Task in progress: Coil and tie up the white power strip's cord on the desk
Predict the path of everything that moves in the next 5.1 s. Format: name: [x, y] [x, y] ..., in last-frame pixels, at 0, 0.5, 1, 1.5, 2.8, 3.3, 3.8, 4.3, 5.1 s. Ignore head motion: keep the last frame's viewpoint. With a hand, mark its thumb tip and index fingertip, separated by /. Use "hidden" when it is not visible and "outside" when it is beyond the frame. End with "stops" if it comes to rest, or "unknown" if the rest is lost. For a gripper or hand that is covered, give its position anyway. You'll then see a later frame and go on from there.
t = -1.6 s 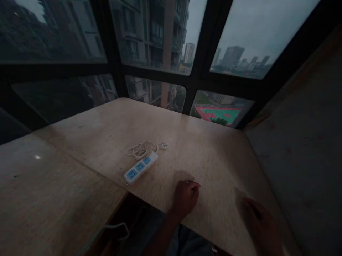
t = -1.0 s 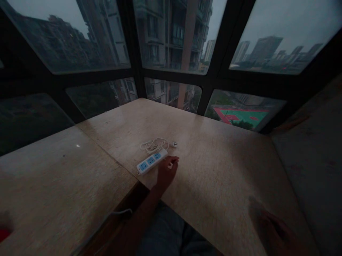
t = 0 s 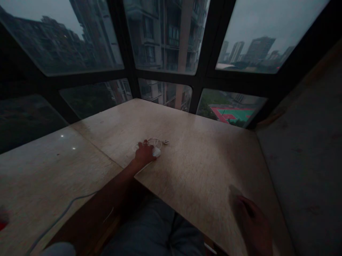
white power strip with cord: [153, 151] [186, 167] [194, 188] [193, 185] [193, 180] [193, 179] [192, 178] [194, 177] [195, 181]
left hand: [156, 158]/[153, 149] [191, 174]/[186, 165] [205, 173]/[194, 166] [191, 164]/[188, 160] [189, 160]/[186, 165] [190, 160]/[188, 165] [189, 159]/[187, 165] [188, 154]/[187, 163] [169, 168]/[170, 165]
right hand: [239, 201]/[237, 198] [240, 201]/[237, 197] [240, 200]/[237, 197] [235, 193]/[232, 191] [208, 172]/[206, 175] [201, 168]/[199, 173] [200, 163]/[199, 166] [232, 185]/[235, 185] [226, 208]/[227, 205]

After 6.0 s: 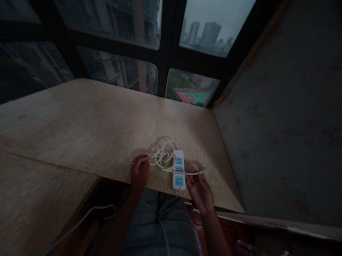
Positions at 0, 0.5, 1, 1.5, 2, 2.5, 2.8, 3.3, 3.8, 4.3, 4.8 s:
right hand: [200, 175]/[199, 172] [199, 176]/[199, 171] [199, 175]/[200, 172] [199, 176]/[200, 172] [199, 178]/[201, 174] [201, 178]/[202, 174] [202, 178]/[202, 173] [203, 178]/[203, 173] [204, 177]/[201, 170] [202, 180]/[196, 170] [203, 183]/[197, 172]

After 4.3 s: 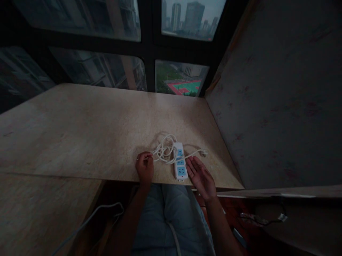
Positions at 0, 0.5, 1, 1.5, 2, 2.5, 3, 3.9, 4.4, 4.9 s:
left hand: [150, 158]/[152, 156] [150, 158]/[151, 156] [149, 157]/[151, 155] [150, 157]/[151, 155] [150, 158]/[151, 156] [151, 158]/[151, 156] [151, 158]/[152, 156] [169, 165]/[172, 161] [167, 162]/[170, 154] [169, 157]/[168, 155]

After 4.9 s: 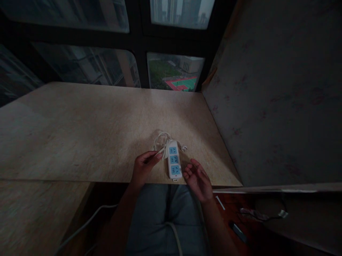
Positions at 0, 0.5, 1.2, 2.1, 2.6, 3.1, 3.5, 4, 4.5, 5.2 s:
white power strip with cord: [170, 154] [169, 154] [168, 147] [166, 148] [164, 150] [162, 150] stops
left hand: [161, 156]/[161, 154] [158, 164]/[159, 164] [166, 155]/[168, 159] [140, 157]/[146, 155] [126, 155]/[127, 155] [127, 152]/[128, 152] [124, 154]/[128, 157] [113, 155]/[116, 150] [115, 156]/[116, 151] [114, 155]/[119, 152]
right hand: [197, 169]/[193, 161] [190, 169]/[188, 162] [168, 152]/[167, 160] [169, 151]/[168, 162] [171, 150]/[169, 161] [169, 152]/[168, 161] [170, 153]/[169, 160] [168, 155]/[169, 163] stops

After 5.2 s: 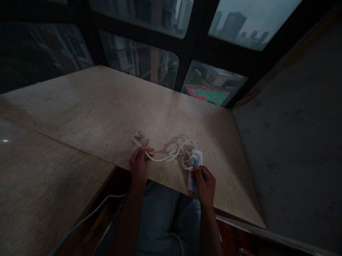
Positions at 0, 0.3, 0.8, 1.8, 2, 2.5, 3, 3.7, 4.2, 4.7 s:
white power strip with cord: [189, 159] [189, 159] [189, 159] [189, 159] [188, 159] [190, 165] stops
left hand: [145, 147]/[147, 145] [153, 149]/[152, 147] [161, 159]/[154, 178] [174, 161]/[176, 158] [172, 159]/[174, 156] [171, 160]/[175, 155] [172, 157]/[174, 150] [173, 149]/[172, 143] [177, 141]/[174, 142] [176, 139]/[177, 143]
right hand: [196, 167]/[193, 172] [196, 167]/[193, 173] [196, 167]/[193, 173] [200, 156]/[200, 154] [188, 144]/[184, 141] [177, 147]/[175, 152] [180, 142]/[180, 144] [195, 130]/[196, 134] [185, 136]/[184, 135] [178, 134]/[177, 137]

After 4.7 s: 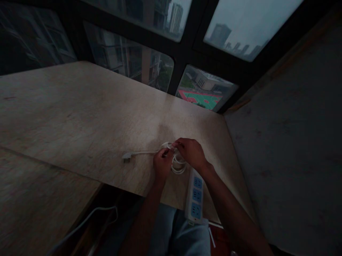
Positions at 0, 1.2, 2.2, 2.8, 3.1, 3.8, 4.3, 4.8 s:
white power strip with cord: [191, 178] [193, 182] [192, 185] [192, 187] [190, 179] [188, 177] [191, 178] [187, 177]
left hand: [173, 149]/[173, 152] [175, 152]/[175, 155] [173, 153]/[174, 153] [175, 153]/[174, 152] [169, 150]/[169, 151] stops
right hand: [175, 144]/[174, 146] [185, 141]/[182, 134] [199, 138]/[198, 141] [205, 138]/[203, 141] [226, 132]/[224, 136] [215, 146]/[215, 147] stops

